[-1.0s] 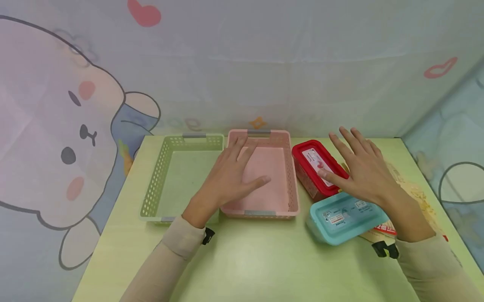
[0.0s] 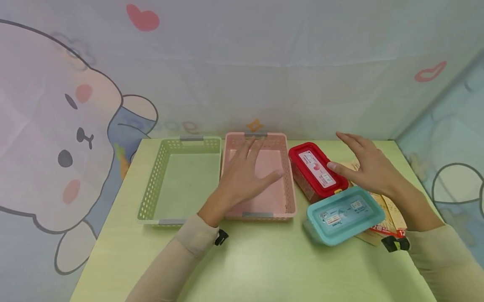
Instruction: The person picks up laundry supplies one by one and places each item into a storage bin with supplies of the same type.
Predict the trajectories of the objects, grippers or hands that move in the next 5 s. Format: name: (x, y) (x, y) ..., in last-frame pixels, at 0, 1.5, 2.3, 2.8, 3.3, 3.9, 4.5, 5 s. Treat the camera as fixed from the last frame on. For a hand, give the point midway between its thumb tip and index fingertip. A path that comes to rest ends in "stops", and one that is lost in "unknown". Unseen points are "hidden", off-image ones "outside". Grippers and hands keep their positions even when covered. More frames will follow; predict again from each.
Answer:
left hand: (270, 153) (302, 161) (299, 166) stops
right hand: (327, 150) (318, 145) (318, 161) stops

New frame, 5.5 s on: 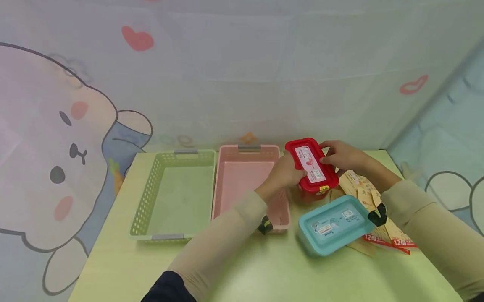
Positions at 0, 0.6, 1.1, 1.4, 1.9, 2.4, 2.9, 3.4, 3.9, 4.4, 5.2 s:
red-lidded laundry pod box: (311, 165) (302, 156) (294, 151) (281, 151) (268, 155) (259, 162) (246, 167) (239, 177) (236, 185) (233, 190) (233, 192)
left hand: (296, 164) (288, 155) (279, 148) (268, 148) (255, 151) (246, 158) (235, 160) (228, 168) (223, 175) (220, 179) (220, 182)
right hand: (312, 157) (306, 147) (300, 141) (289, 143) (277, 148) (268, 157) (257, 162) (250, 170) (247, 177) (244, 183) (243, 186)

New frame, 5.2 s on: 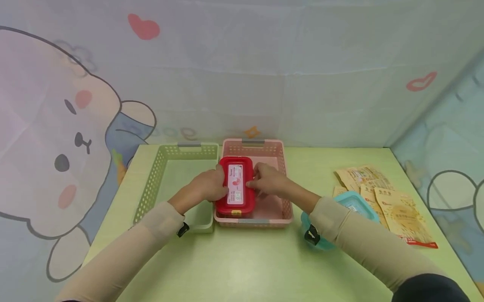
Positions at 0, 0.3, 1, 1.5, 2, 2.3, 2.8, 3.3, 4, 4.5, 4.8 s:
left hand: (224, 175) (224, 176) (225, 176) (225, 177) (225, 177) (224, 176) (225, 176) (225, 176) (230, 168) (239, 167) (244, 168)

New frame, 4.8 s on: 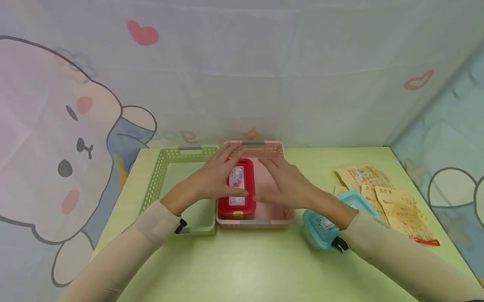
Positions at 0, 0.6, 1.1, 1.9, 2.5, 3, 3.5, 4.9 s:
left hand: (245, 169) (252, 162) (254, 158) (269, 149) (286, 159) (305, 182) (316, 194) (316, 200)
right hand: (254, 175) (264, 168) (274, 165) (291, 156) (307, 162) (327, 170) (336, 179) (343, 189)

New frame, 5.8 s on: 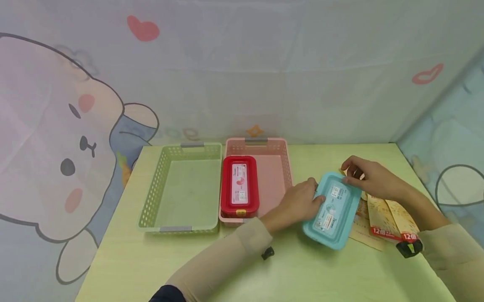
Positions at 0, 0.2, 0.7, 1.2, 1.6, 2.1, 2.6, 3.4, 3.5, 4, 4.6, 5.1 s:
light blue laundry pod box: (333, 209) (331, 206) (331, 199) (330, 198) (332, 197) (331, 188) (329, 177) (324, 166) (322, 165) (316, 163) (313, 157) (307, 153)
left hand: (313, 192) (311, 190) (309, 182) (309, 180) (309, 180) (308, 175) (307, 165) (303, 157) (302, 156) (297, 155) (294, 148) (289, 144)
right hand: (334, 175) (337, 179) (337, 186) (335, 186) (335, 182) (336, 171) (337, 158) (332, 149) (331, 148) (325, 146) (322, 141) (315, 140)

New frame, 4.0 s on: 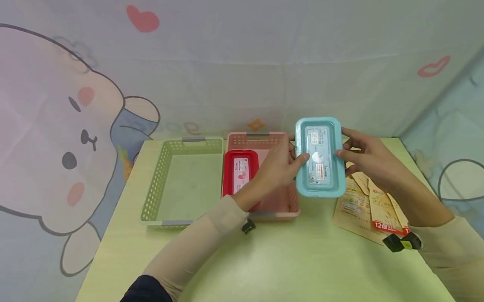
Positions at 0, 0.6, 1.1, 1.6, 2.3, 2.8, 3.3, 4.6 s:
light blue laundry pod box: (320, 157) (317, 151) (310, 148) (303, 150) (293, 155) (289, 158) (287, 164) (282, 176)
left hand: (300, 150) (297, 143) (291, 138) (288, 140) (275, 145) (271, 148) (268, 153) (266, 168)
right hand: (328, 141) (325, 136) (318, 134) (310, 137) (300, 142) (296, 145) (294, 152) (289, 164)

